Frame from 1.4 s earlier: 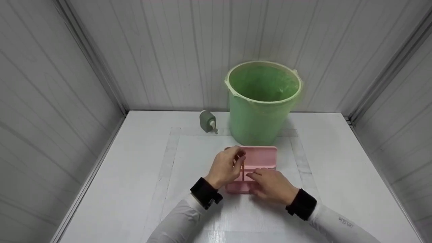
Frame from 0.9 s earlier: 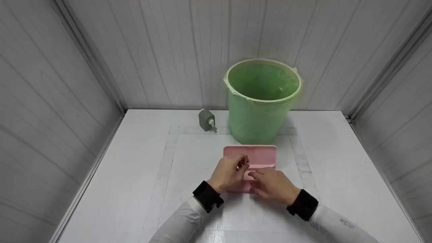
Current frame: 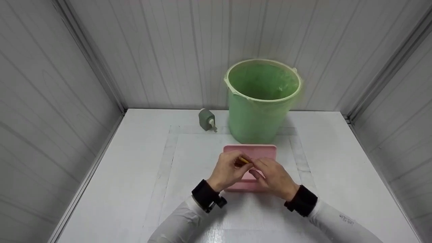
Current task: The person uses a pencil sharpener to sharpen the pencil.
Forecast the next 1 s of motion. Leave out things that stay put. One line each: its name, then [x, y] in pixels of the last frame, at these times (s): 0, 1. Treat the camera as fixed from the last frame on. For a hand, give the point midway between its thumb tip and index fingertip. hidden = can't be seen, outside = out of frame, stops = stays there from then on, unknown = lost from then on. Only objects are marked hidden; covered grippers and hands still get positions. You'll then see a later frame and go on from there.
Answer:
left hand: [250, 161] [229, 140]

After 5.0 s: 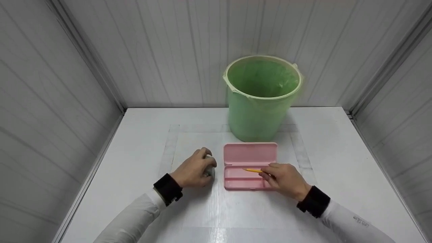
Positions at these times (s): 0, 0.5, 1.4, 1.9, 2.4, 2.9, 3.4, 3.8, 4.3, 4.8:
orange pencil: [259, 171] [257, 173] [246, 169] [233, 168] [230, 169] [226, 169] [224, 167] [222, 167] [220, 167] [218, 167]
right hand: [259, 174] [257, 175] [246, 172] [234, 170] [229, 171] [226, 172] stops

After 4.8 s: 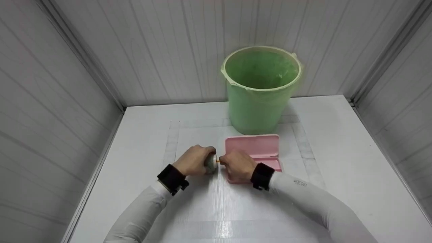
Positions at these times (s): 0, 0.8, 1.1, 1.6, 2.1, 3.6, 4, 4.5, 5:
orange pencil: [220, 161] [221, 161] hidden hidden hidden [238, 157] [235, 156] stops
gray-green crank pencil sharpener: [211, 162] [208, 162] [205, 161] [202, 161] stops
left hand: [210, 163] [208, 156] [201, 156] [191, 161] [189, 160] [187, 155] [187, 157] [186, 159] [182, 166]
right hand: [226, 166] [212, 157] [203, 159] [202, 165] stops

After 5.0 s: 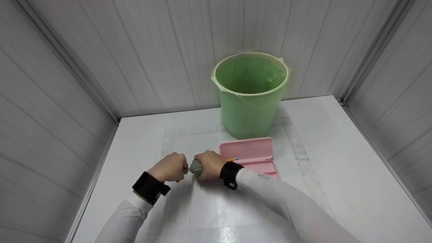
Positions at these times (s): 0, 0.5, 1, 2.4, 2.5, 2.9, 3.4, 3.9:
left hand: [177, 174] [182, 184] [185, 183] [183, 163] [183, 161] [183, 160] [178, 167] [178, 171]

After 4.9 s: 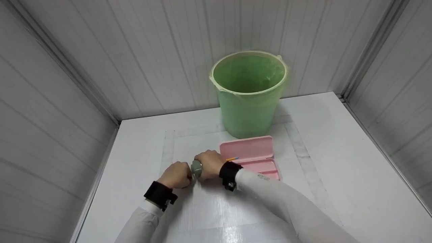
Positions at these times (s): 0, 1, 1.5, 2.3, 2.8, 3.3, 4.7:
left hand: [184, 181] [184, 167] [183, 161] [181, 163] [179, 165] [179, 170] [185, 179]

